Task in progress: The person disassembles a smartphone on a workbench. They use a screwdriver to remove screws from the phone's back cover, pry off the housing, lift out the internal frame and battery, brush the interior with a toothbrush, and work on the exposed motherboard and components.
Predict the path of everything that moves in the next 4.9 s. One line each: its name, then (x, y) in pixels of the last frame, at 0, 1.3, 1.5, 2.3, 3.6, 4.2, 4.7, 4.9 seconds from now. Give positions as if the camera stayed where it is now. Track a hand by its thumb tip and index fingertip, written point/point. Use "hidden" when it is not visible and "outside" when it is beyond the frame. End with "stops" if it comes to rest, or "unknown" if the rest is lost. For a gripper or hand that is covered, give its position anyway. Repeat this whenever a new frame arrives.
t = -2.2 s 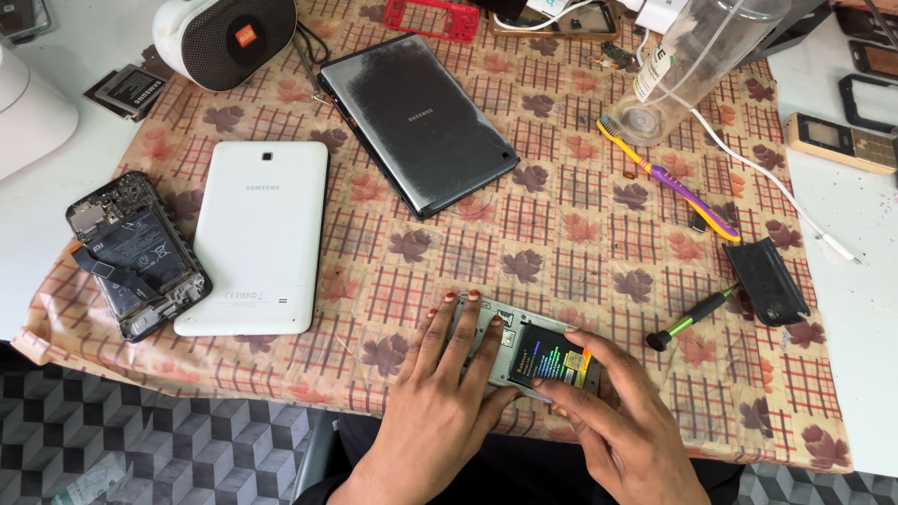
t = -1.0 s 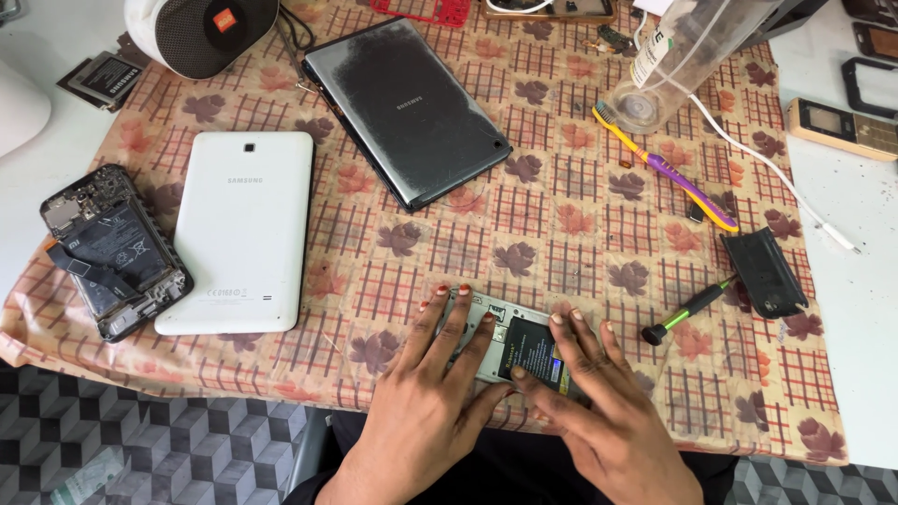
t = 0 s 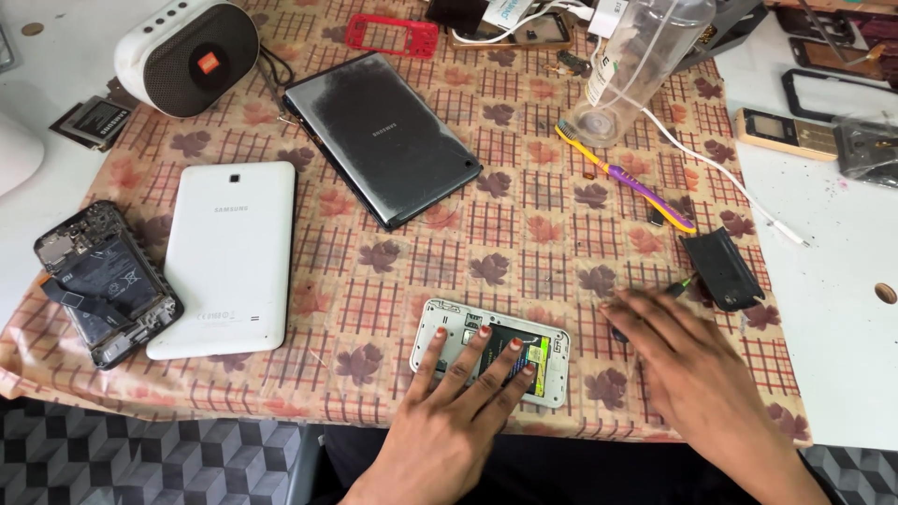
white smartphone without back cover: (490, 351) (489, 352) (489, 352) (471, 347) stops
green and black screwdriver: (673, 290) (626, 248) (626, 248) (621, 270) (604, 287) (583, 294) (583, 286) (603, 294)
left hand: (493, 424)/(521, 375) (539, 442)/(538, 365) (543, 451)/(549, 379) (530, 413)/(531, 363) (525, 408)/(533, 364) (516, 402)/(529, 359) (516, 400)/(527, 354) (518, 400)/(524, 353)
right hand: (656, 365)/(625, 301) (618, 264)/(677, 228) (614, 265)/(670, 228) (627, 281)/(681, 226) (601, 300)/(651, 254) (565, 316)/(612, 272) (578, 305)/(615, 262) (567, 303)/(621, 256)

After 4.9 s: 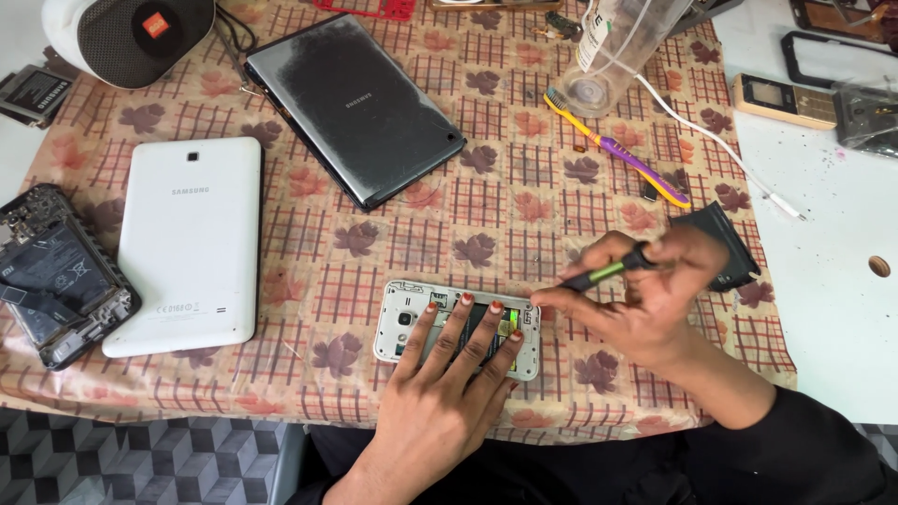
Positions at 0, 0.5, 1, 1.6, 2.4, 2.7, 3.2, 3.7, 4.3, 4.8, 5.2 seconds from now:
white smartphone without back cover: (457, 330) (457, 329) (457, 330) (458, 329) (449, 374) (362, 361) (116, 282) (29, 255) (38, 252) stops
black phone battery with yellow stripe: (485, 335) (485, 335) (485, 335) (485, 335) (474, 380) (382, 367) (95, 307) (22, 275) (31, 271) stops
green and black screwdriver: (595, 275) (580, 269) (571, 274) (574, 276) (587, 271) (591, 272) (598, 271) (626, 251) (634, 237) (594, 246) (619, 209)
white Samsung tablet back cover: (187, 245) (187, 245) (187, 245) (187, 245) (187, 245) (187, 245) (187, 245) (187, 245) (187, 248) (226, 253) (255, 270)
left hand: (508, 382)/(514, 336) (515, 390)/(514, 339) (515, 388)/(514, 338) (516, 390)/(516, 337) (528, 419)/(540, 367) (431, 410)/(452, 391) (107, 353)/(100, 338) (62, 352)/(69, 314) (272, 295)/(208, 273) (305, 314)/(251, 276) (338, 336)/(280, 286)
right hand: (557, 283)/(614, 235) (558, 274)/(603, 233) (559, 296)/(594, 243) (560, 298)/(612, 252) (563, 278)/(567, 231) (568, 280)/(574, 231) (574, 277)/(580, 229) (605, 257)/(634, 195) (594, 238)/(632, 164) (561, 259)/(576, 188) (586, 222)/(604, 152)

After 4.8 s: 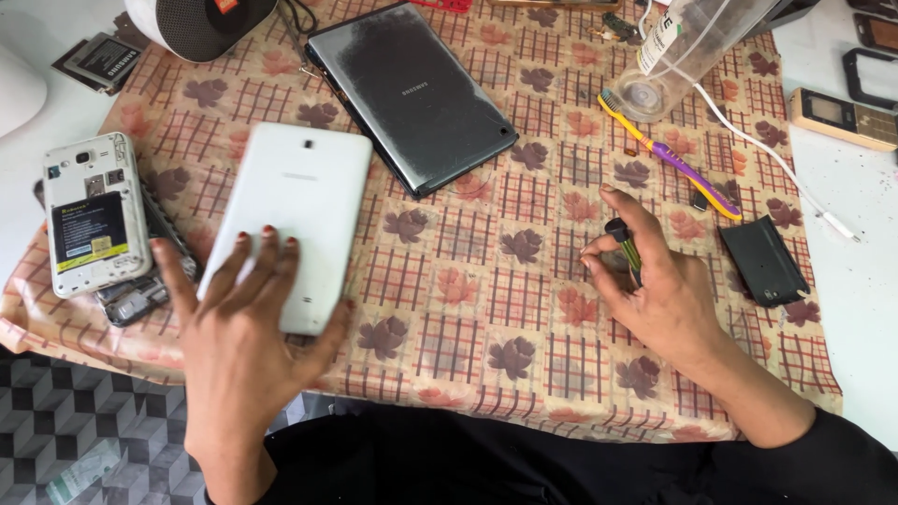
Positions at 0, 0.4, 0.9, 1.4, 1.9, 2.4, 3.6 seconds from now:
green and black screwdriver: (630, 252) (657, 218) (651, 220) (606, 292) (644, 270) (651, 388) (612, 342)
white Samsung tablet back cover: (288, 227) (319, 246) (369, 264) (457, 331) (495, 314) (498, 382) (252, 252)
left hand: (338, 296)/(288, 255) (369, 321)/(316, 268) (444, 351)/(382, 296) (577, 471)/(582, 377) (584, 419)/(623, 382) (565, 430)/(619, 442) (375, 326)/(272, 271)
right hand: (594, 263)/(617, 193) (621, 228)/(648, 158) (612, 227)/(643, 163) (571, 315)/(562, 296) (602, 319)/(591, 293) (638, 440)/(605, 426) (573, 385)/(546, 352)

